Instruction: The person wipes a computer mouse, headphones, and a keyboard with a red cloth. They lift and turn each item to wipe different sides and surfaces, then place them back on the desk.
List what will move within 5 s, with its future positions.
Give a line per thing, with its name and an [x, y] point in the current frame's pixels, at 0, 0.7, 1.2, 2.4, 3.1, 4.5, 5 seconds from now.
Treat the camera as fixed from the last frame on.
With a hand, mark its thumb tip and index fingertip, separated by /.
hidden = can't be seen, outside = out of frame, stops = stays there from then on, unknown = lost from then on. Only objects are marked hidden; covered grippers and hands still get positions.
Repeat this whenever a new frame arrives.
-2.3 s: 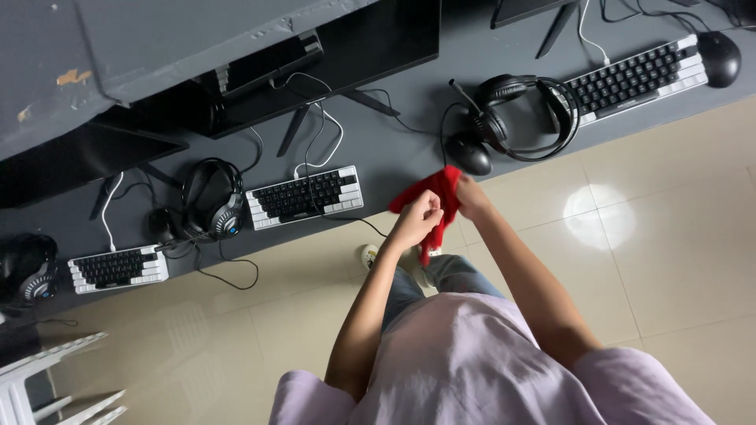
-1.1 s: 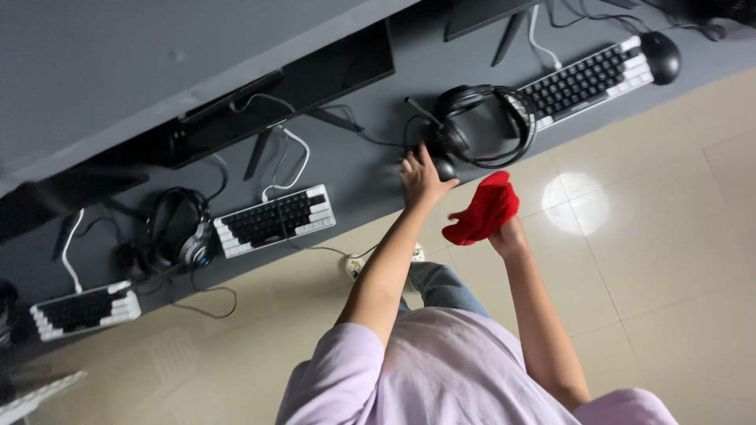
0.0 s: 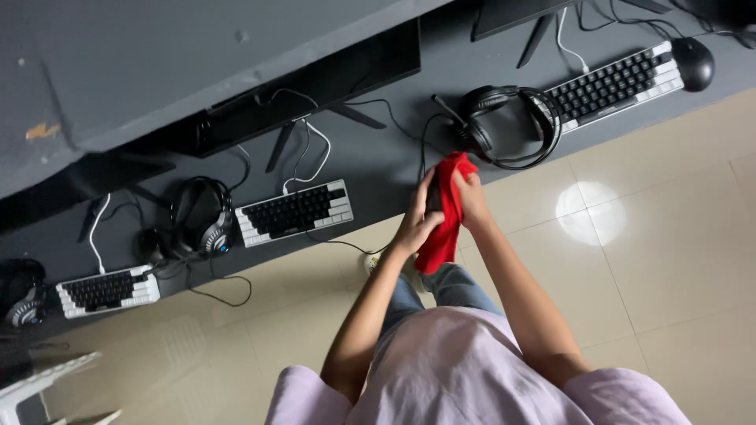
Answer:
red cloth: [446, 213] [424, 211] [420, 202] [421, 213] [363, 194] [361, 179] [440, 209]
black wired mouse: [433, 194] [400, 198] [396, 206] [386, 214] [360, 265] [337, 226] [360, 203]
left hand: [445, 219]/[436, 172] [396, 197]/[399, 176] [374, 187]/[396, 172] [371, 204]/[372, 183] [364, 231]/[370, 235] [333, 197]/[338, 198] [364, 173]/[369, 174]
right hand: [450, 174]/[444, 172] [415, 187]/[414, 176] [411, 205]/[409, 185] [413, 196]/[396, 188] [365, 174]/[357, 172] [344, 137]/[339, 139] [444, 185]/[431, 188]

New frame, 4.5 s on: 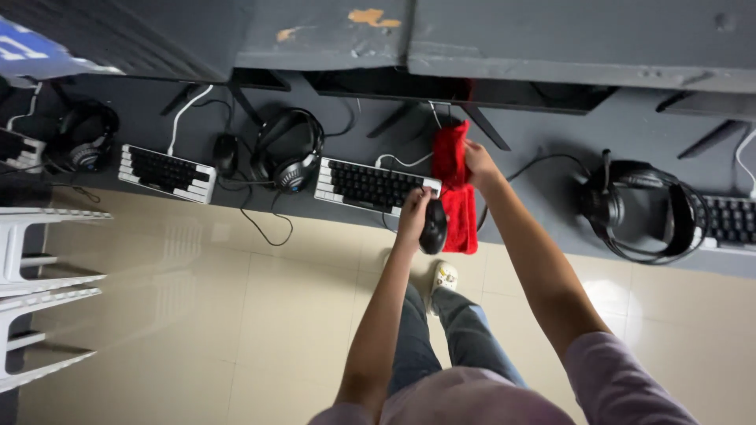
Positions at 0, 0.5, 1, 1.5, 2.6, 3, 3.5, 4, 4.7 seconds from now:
red cloth: [455, 187] [543, 257] [562, 268] [516, 227] [522, 257] [540, 259] [581, 274] [552, 273] [616, 261]
black wired mouse: [433, 226] [472, 216] [476, 204] [488, 217] stops
black headphones with microphone: [644, 211] [644, 211] [644, 211] [644, 211] [602, 196] [564, 193] [610, 197] [593, 200] [569, 183]
left hand: [431, 193]/[434, 196] [473, 185]/[474, 188] [481, 188]/[480, 175] [500, 241]/[498, 232] [597, 220]/[592, 215] [576, 236]/[564, 216] [600, 232]/[607, 213] [605, 203]/[613, 198] [573, 178]/[598, 190]
right hand: [461, 140]/[454, 139] [560, 238]/[542, 233] [555, 258]/[536, 243] [512, 224]/[509, 226] [537, 228]/[526, 222] [567, 254]/[542, 244] [587, 252]/[572, 245] [549, 266]/[540, 260] [546, 285]/[570, 260]

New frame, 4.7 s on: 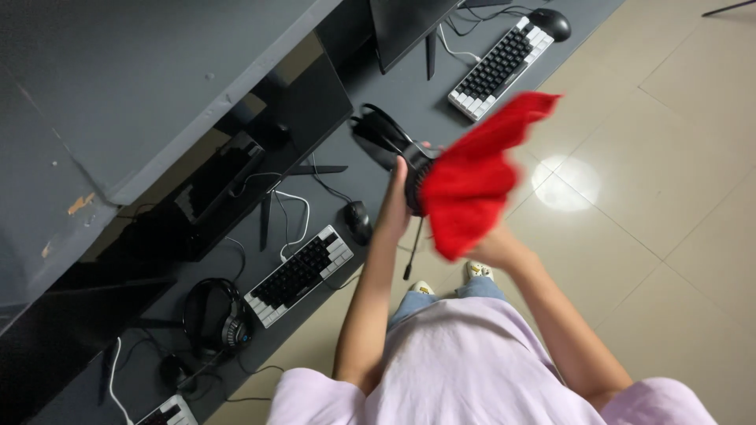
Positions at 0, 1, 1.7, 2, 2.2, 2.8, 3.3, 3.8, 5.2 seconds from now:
red cloth: [475, 179] [482, 187] [522, 190] [524, 196] [515, 179] [521, 185] [502, 205] [520, 211] [495, 250]
black headphones with microphone: [402, 156] [450, 138] [477, 198] [464, 201] [457, 215] [448, 204] [439, 215] [453, 220] [485, 200]
left hand: [391, 157]/[421, 145] [437, 173]/[464, 182] [425, 202]/[464, 209] [416, 214]/[429, 210] [422, 246]/[417, 236] [509, 214]/[493, 186] [425, 218]/[427, 178] [477, 224]/[491, 192] [484, 230]/[478, 213]
right hand: [452, 237]/[450, 205] [475, 203]/[468, 169] [519, 161]/[495, 166] [523, 153]/[501, 159] [515, 159]/[499, 159] [507, 188]/[499, 182] [501, 232]/[491, 204] [500, 204]/[485, 183] [469, 227]/[455, 237]

